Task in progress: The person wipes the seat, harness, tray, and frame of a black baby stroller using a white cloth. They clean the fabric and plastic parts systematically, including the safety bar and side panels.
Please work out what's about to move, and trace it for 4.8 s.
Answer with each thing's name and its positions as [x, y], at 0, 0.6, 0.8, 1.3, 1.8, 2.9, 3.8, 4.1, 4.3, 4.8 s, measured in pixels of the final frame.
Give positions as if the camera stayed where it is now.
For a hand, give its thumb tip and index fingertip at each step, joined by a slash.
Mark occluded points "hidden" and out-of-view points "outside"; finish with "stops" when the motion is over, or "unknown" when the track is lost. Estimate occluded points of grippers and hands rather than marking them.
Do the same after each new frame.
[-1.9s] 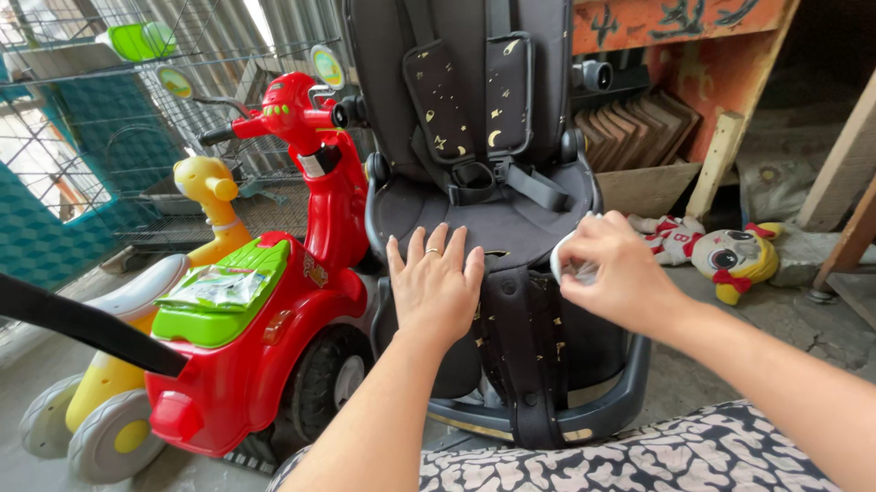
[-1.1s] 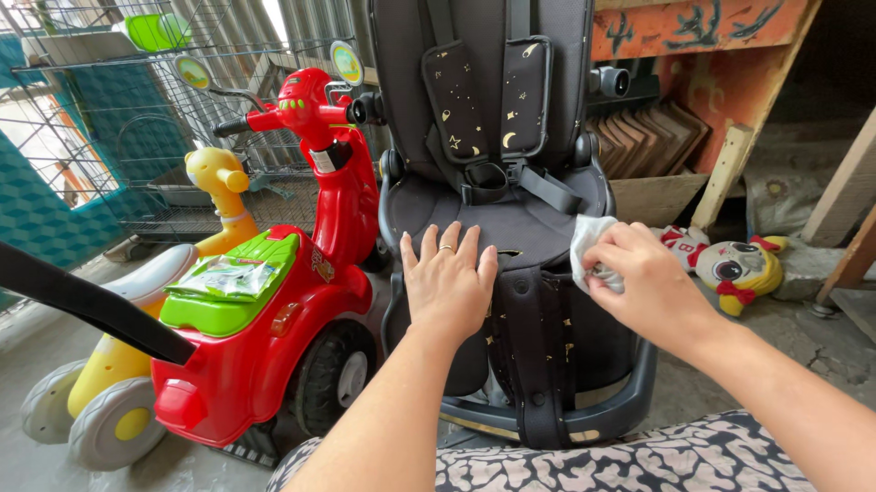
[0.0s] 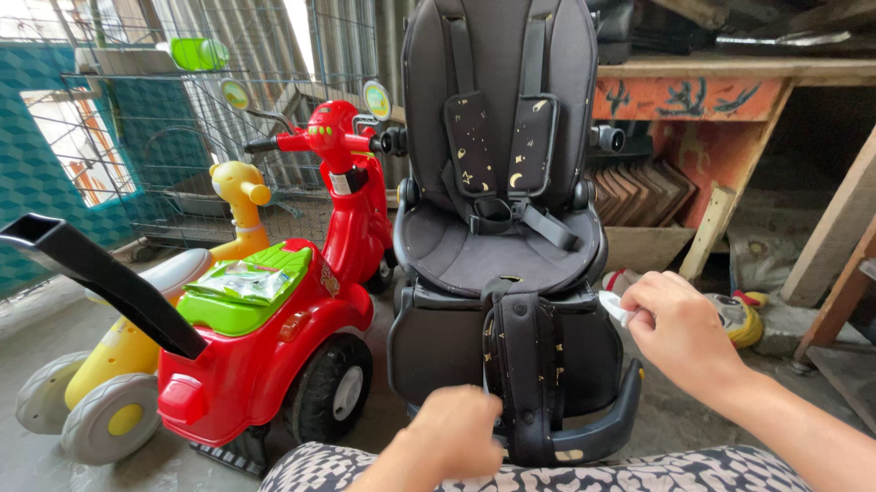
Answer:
white wiping cloth: [616, 307] [585, 287] [592, 289] [661, 229] [721, 232] [658, 207] [581, 199] [557, 201] [634, 186] [691, 186]
stroller safety bar with gold stripe: [534, 448] [525, 456] [498, 450] [552, 310] [556, 205] [568, 203] [528, 205] [513, 206] [532, 214] [535, 220]
left hand: [485, 445]/[486, 426] [473, 478]/[484, 445] [470, 485]/[478, 442] [535, 346]/[519, 313] [495, 220]/[512, 190] [546, 224]/[548, 188] [486, 234]/[462, 216] [478, 236]/[478, 199] [484, 237]/[494, 197] [485, 236]/[502, 191]
right hand: [640, 312]/[631, 306] [612, 286]/[604, 284] [614, 285]/[609, 280] [689, 224]/[682, 213] [747, 220]/[736, 212] [626, 228]/[618, 179] [566, 230]/[540, 180] [534, 227]/[521, 178] [605, 149]/[618, 140] [669, 166]/[667, 174]

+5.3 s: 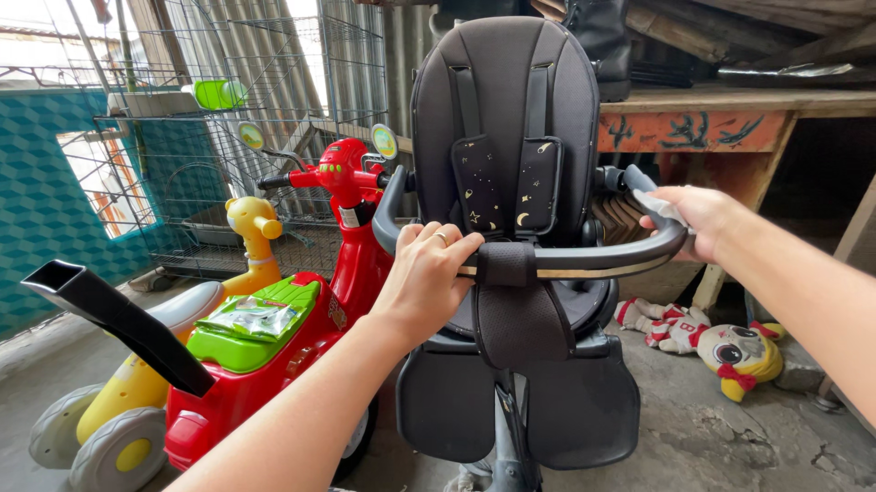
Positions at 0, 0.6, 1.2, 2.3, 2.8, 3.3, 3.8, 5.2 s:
white wiping cloth: [661, 208] [657, 211] [645, 205] [646, 188] [648, 188] [647, 181] [641, 179] [533, 132]
stroller safety bar with gold stripe: [517, 261] [517, 261] [510, 255] [510, 237] [519, 237] [519, 227] [517, 215] [504, 217]
left hand: [468, 281]/[479, 240] [469, 280]/[482, 240] [458, 273]/[472, 233] [398, 191]/[397, 196] [406, 187]/[403, 192] [405, 187]/[400, 191] [407, 185]/[396, 187] [368, 209]/[369, 223]
right hand: [655, 194]/[651, 201] [649, 200]/[645, 207] [642, 193]/[643, 198] [653, 182]/[644, 191] [657, 184]/[647, 195] [640, 178]/[642, 191] [633, 177]/[632, 187] [552, 110]/[562, 86]

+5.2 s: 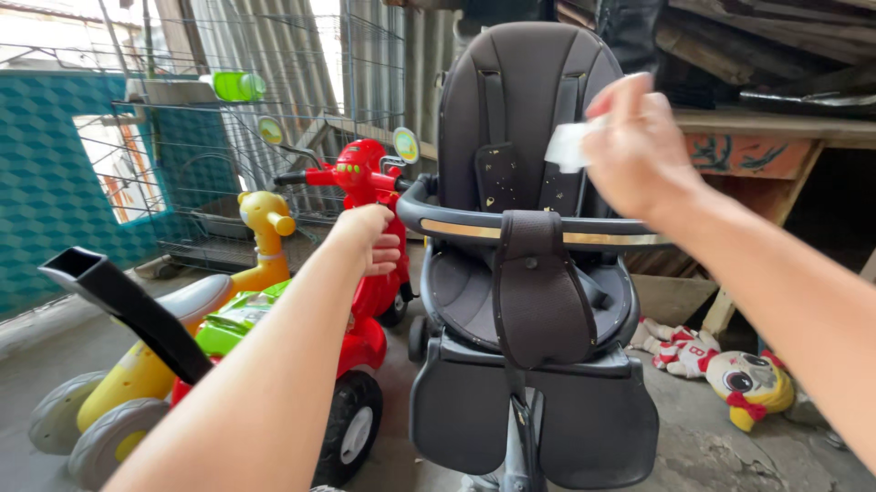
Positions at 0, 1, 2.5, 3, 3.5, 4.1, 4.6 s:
white wiping cloth: [571, 145] [413, 330] [409, 419] [429, 404] [471, 409] [470, 456] [455, 484]
left hand: [390, 212]/[390, 226] [370, 319]/[377, 315] [424, 353]/[431, 385] [422, 341]/[437, 384] [419, 330]/[434, 392] [417, 332]/[433, 400] [405, 340]/[426, 397]
right hand: [594, 124]/[606, 101] [434, 395]/[418, 336] outside/[420, 416] [457, 461]/[441, 382] [510, 448]/[470, 384] [510, 468]/[461, 417] [480, 469]/[458, 452]

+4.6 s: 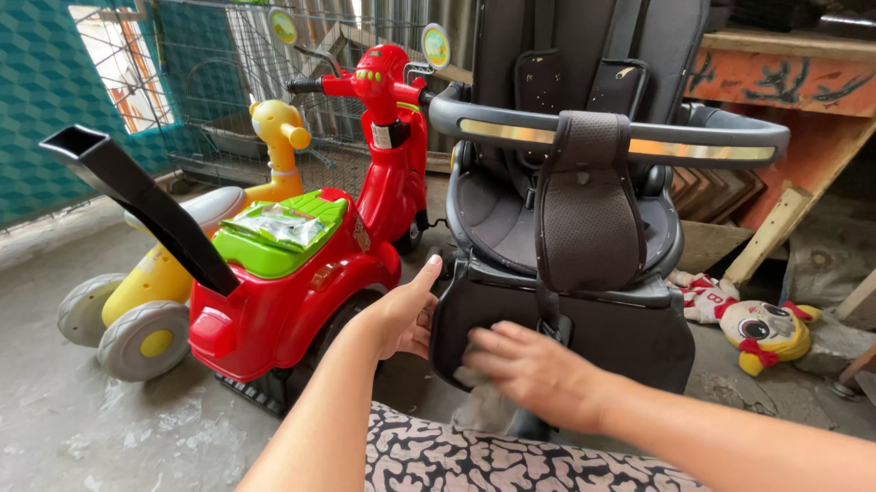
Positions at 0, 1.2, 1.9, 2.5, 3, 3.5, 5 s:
white wiping cloth: [482, 400] [451, 331] [461, 318] [528, 363] [716, 269] [679, 323] [638, 270]
stroller safety bar with gold stripe: [593, 139] [593, 139] [593, 139] [593, 139] [593, 139] [593, 139] [483, 119]
black baby stroller: [568, 213] [568, 213] [568, 213] [568, 213] [568, 213] [568, 213] [553, 223]
left hand: [433, 261]/[450, 320] [398, 231]/[422, 262] [393, 221]/[417, 250] [488, 242]/[465, 233] [556, 270]/[548, 234] [556, 312]/[553, 270] [478, 309]/[463, 241]
right hand: [508, 388]/[486, 372] [459, 319]/[450, 312] [471, 313]/[449, 301] [530, 335]/[525, 341] [751, 227]/[736, 233] [658, 270]/[634, 285] [618, 240]/[631, 249]

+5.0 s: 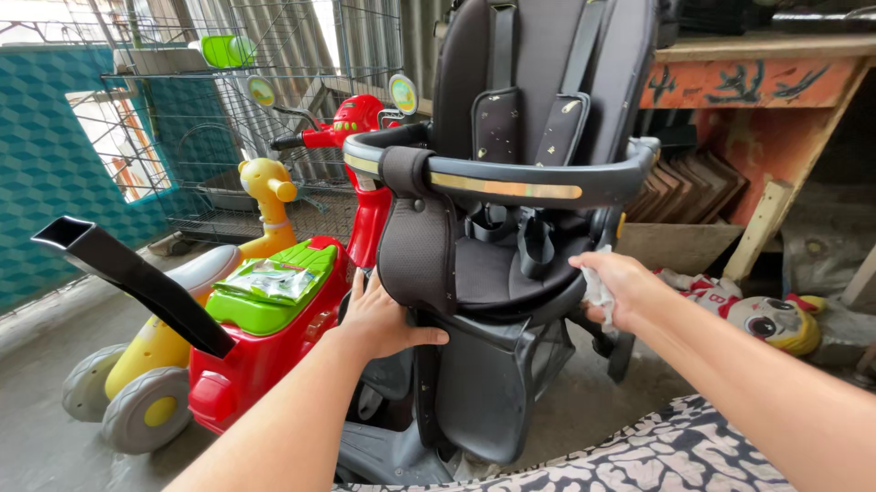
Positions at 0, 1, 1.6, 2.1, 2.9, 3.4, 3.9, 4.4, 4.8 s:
white wiping cloth: [598, 290] [640, 287] [654, 279] [538, 285] [547, 296] [520, 291] [495, 286] [507, 281] [530, 298]
stroller safety bar with gold stripe: [418, 169] [494, 150] [521, 145] stops
black baby stroller: [509, 253] [577, 231] [584, 224] stops
left hand: [443, 346]/[425, 279] [491, 297]/[490, 242] [510, 287]/[456, 244] [449, 302]/[446, 317] [439, 318]/[443, 313] [453, 312]/[456, 308] [445, 309]/[450, 305] [448, 302]/[449, 293] [453, 309]/[453, 301]
right hand: [576, 261]/[589, 269] [634, 249]/[641, 263] [667, 246]/[685, 241] [529, 352]/[528, 317] [546, 381]/[526, 298] [517, 290]/[509, 279] [509, 273]/[510, 274] [542, 281]/[539, 279] [543, 301]/[546, 294]

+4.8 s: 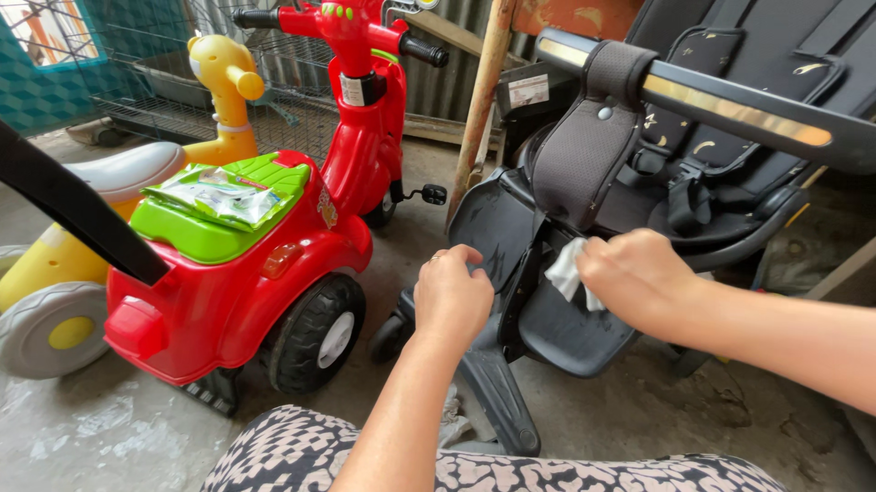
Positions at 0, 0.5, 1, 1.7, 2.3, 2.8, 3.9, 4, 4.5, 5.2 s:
white wiping cloth: [571, 272] [540, 278] [540, 256] [534, 268] [583, 276] [613, 272] [542, 231] [542, 236] [568, 303] [479, 287]
stroller safety bar with gold stripe: [624, 74] [624, 74] [624, 74] [624, 74] [624, 74] [624, 74] [624, 74] [624, 74] [658, 96] [657, 99]
black baby stroller: [657, 194] [657, 194] [657, 194] [657, 194] [657, 194] [657, 194] [657, 194] [657, 194] [672, 223] [667, 230]
left hand: [476, 272]/[475, 261] [484, 269]/[478, 247] [476, 283]/[473, 269] [483, 291]/[480, 283] [509, 302]/[508, 291] [525, 291]/[524, 282] [476, 274]/[475, 265] [469, 272]/[468, 264] [466, 266]/[467, 259] [404, 275]/[408, 268]
right hand: [587, 278]/[591, 271] [563, 295]/[564, 286] [556, 343]/[549, 272] [545, 362]/[547, 277] [612, 370]/[600, 289] [657, 310]/[645, 283] [538, 296]/[539, 235] [540, 305]/[535, 239] [574, 384]/[557, 329] [502, 355]/[476, 294]

